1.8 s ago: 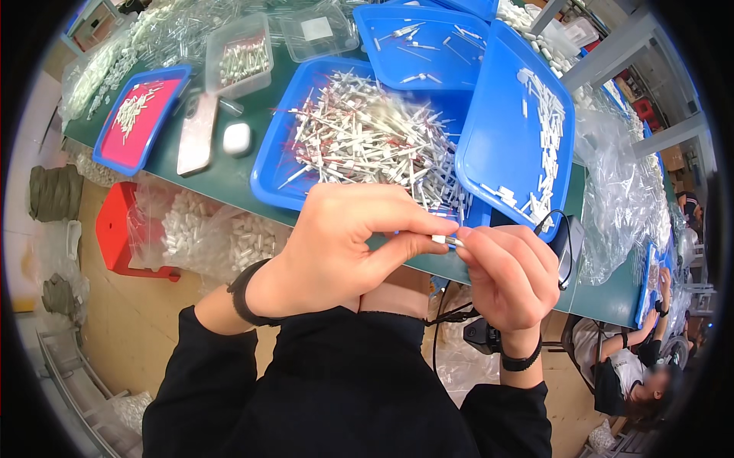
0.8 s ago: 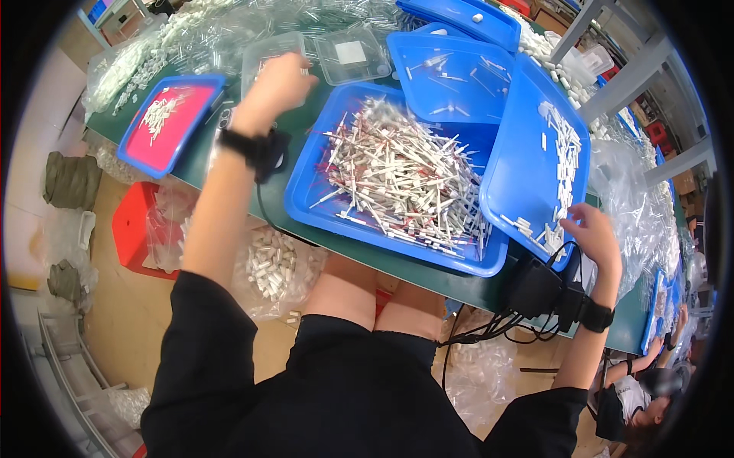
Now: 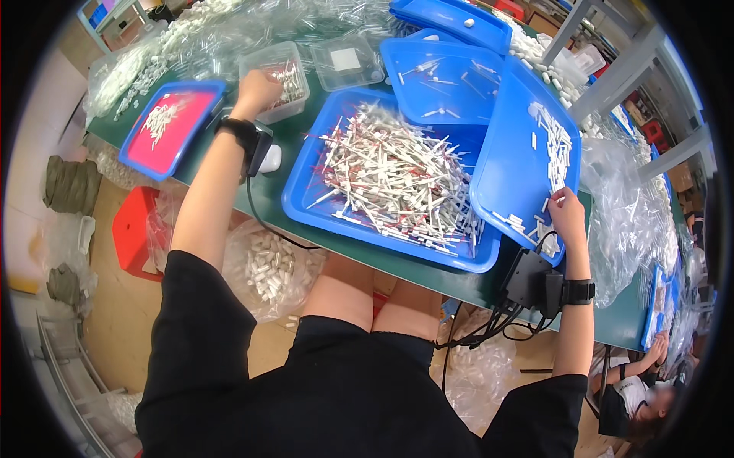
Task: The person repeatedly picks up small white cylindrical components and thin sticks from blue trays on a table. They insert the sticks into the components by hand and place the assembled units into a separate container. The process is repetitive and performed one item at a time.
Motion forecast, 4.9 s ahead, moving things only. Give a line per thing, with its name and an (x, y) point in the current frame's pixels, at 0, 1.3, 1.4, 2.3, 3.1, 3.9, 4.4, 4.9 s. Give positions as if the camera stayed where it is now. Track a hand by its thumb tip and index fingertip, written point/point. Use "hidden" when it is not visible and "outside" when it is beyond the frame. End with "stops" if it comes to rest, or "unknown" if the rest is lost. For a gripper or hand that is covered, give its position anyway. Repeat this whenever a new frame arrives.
thin stick with white collar: hidden hidden hidden hidden hidden (368, 116) (482, 240) (462, 230)
small white tube: hidden hidden hidden hidden hidden (583, 200) (528, 246) (509, 245)
left hand: (277, 87)/(276, 90) (451, 224)/(463, 217) (454, 229)/(467, 222) (259, 54)/(262, 51) (285, 87)/(278, 85) (361, 106)/(386, 103) (466, 246)/(476, 236) (454, 222)/(459, 208)
right hand: (553, 202)/(556, 199) (517, 256)/(522, 237) (511, 257)/(519, 238) (567, 207)/(574, 198) (554, 217)/(557, 212) (587, 213)/(580, 199) (525, 254)/(523, 237) (506, 255)/(506, 239)

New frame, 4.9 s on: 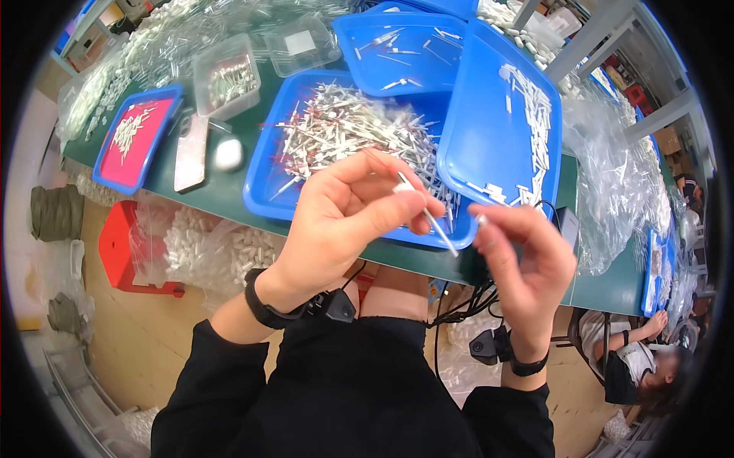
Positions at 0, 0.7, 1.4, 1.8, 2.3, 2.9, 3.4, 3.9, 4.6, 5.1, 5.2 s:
thin stick with white collar: (422, 207) (417, 210) (431, 239) (427, 250) hidden hidden hidden hidden hidden hidden hidden
small white tube: (482, 219) (464, 240) (453, 242) hidden hidden hidden hidden hidden hidden hidden hidden
thin stick with white collar: hidden hidden hidden hidden hidden hidden (270, 100) (415, 214) (432, 229) (416, 227) (416, 229)
small white tube: hidden hidden hidden hidden hidden hidden hidden (470, 235) (472, 232) (429, 227) (428, 229)
left hand: (410, 200)/(417, 183) (397, 200)/(389, 182) (409, 245)/(419, 225) (413, 249)/(418, 239) (268, 99)/(254, 90) (236, 77)/(227, 75) (268, 104)/(270, 95) (396, 218)/(377, 197) (408, 236)/(402, 225) (404, 225)/(412, 217) (402, 228)/(412, 219)
right hand: (479, 231)/(477, 213) (461, 247)/(460, 228) (456, 246)/(458, 238) (437, 257)/(443, 243) (535, 188)/(542, 178) (526, 189)/(527, 183) (544, 166)/(545, 145) (473, 243)/(485, 215) (471, 240)/(483, 215) (443, 232)/(445, 223) (442, 234)/(444, 225)

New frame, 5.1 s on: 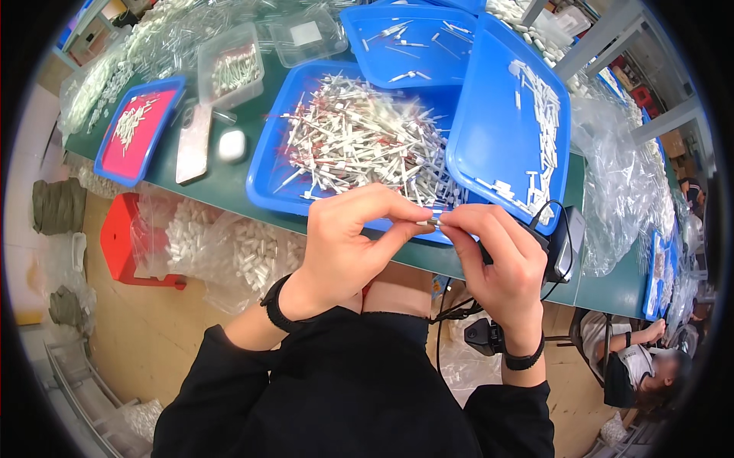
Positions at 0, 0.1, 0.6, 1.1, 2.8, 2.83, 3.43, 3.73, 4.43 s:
thin stick with white collar: (425, 223) (425, 225) (427, 233) (366, 88) hidden hidden hidden hidden hidden
small white tube: (438, 223) (437, 225) (439, 233) (382, 90) hidden hidden hidden hidden hidden
thin stick with white collar: hidden hidden hidden hidden (457, 213) (457, 213) (456, 216) (454, 219) (440, 224)
small white tube: hidden hidden hidden hidden (506, 220) (509, 221) (498, 224) (464, 220) (453, 226)
left hand: (412, 220)/(422, 213) (411, 223)/(422, 214) (406, 225)/(418, 220) (355, 109)/(365, 84) (426, 218)/(442, 202) (426, 218)/(442, 202) (425, 218)/(440, 203) (430, 226)/(449, 213) (429, 233)/(431, 209)
right hand: (453, 229)/(455, 220) (451, 231)/(454, 222) (441, 231)/(438, 204) (502, 153)/(509, 116) (498, 224)/(499, 208) (501, 225)/(501, 210) (491, 230)/(489, 215) (472, 226)/(477, 213) (461, 230)/(465, 217)

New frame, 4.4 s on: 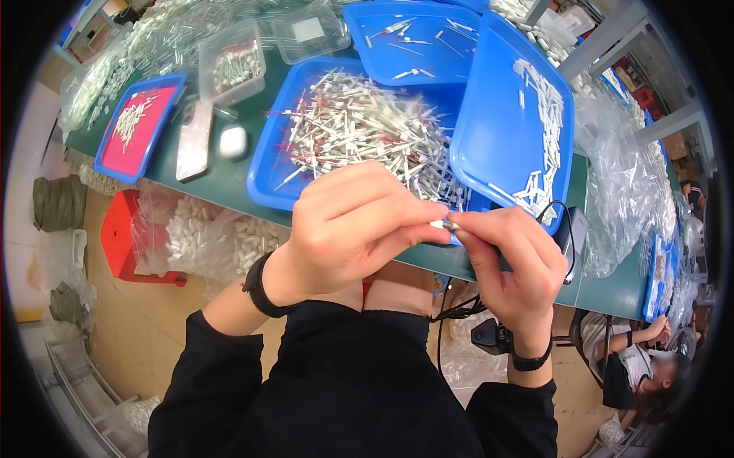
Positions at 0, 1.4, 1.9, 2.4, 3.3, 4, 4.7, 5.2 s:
thin stick with white collar: hidden hidden (344, 98) (421, 188) (441, 205) (433, 222) hidden hidden
small white tube: hidden (526, 175) (537, 182) (472, 233) (470, 217) (457, 230) hidden hidden
left hand: (432, 234)/(434, 209) (249, 62)/(245, 62) (367, 139)/(366, 112) (449, 217)/(429, 196) (422, 219)/(427, 189) (410, 221)/(416, 211) (253, 58)/(252, 53) (253, 73)/(244, 72)
right hand: (465, 230)/(469, 218) (531, 178)/(534, 174) (534, 192)/(527, 180) (466, 243)/(462, 217) (476, 224)/(479, 218) (444, 230)/(453, 199) (541, 187)/(550, 184) (529, 175)/(534, 173)

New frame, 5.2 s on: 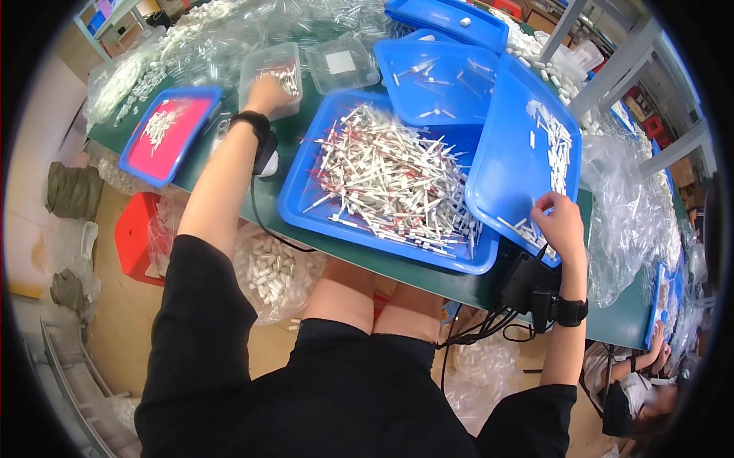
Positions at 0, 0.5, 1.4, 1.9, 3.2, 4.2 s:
thin stick with white collar: hidden hidden (448, 214) (447, 227) (461, 260) hidden
small white tube: hidden (555, 209) (487, 240) (490, 254) (472, 263) hidden
left hand: (287, 97)/(279, 95) (276, 85)/(270, 81) (467, 239)/(468, 224) (467, 249)/(470, 236) (436, 256)/(445, 252) (311, 117)/(318, 106)
right hand: (538, 211)/(542, 209) (563, 208)/(567, 202) (488, 245)/(485, 230) (491, 258)/(486, 243) (478, 267)/(481, 258) (325, 369)/(304, 356)

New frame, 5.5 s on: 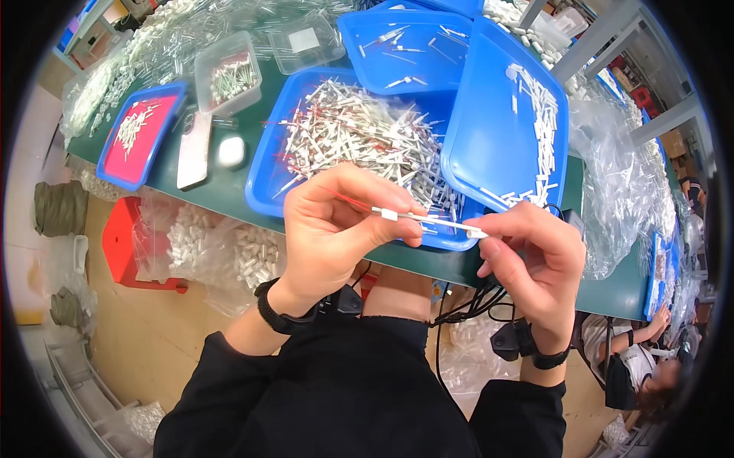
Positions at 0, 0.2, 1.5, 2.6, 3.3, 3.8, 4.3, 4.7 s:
clear plastic tub of sticks: (228, 76) (228, 76) (228, 76) (242, 89) (232, 94) stops
white earbud case: (231, 152) (231, 152) (231, 152) (236, 172) (222, 173) stops
thin stick with white collar: (411, 216) (408, 216) (424, 237) hidden hidden hidden hidden hidden
small white tube: (476, 234) (486, 236) (440, 240) hidden hidden hidden hidden hidden
thin stick with white collar: hidden hidden hidden hidden (226, 56) (403, 203) (391, 219) (405, 254)
small white tube: hidden hidden hidden hidden hidden (455, 236) (459, 263) (442, 265)
left hand: (412, 223)/(386, 203) (403, 225)/(388, 208) (418, 242)/(427, 225) (248, 98)/(254, 95) (227, 64)/(225, 55) (395, 206)/(381, 169) (392, 223)/(361, 194) (418, 259)/(377, 230)
right hand: (485, 244)/(473, 223) (488, 246)/(479, 223) (450, 245)/(455, 227) (559, 175)/(564, 168) (562, 160)/(563, 156) (458, 253)/(448, 221) (456, 273)/(447, 245) (444, 274)/(437, 250)

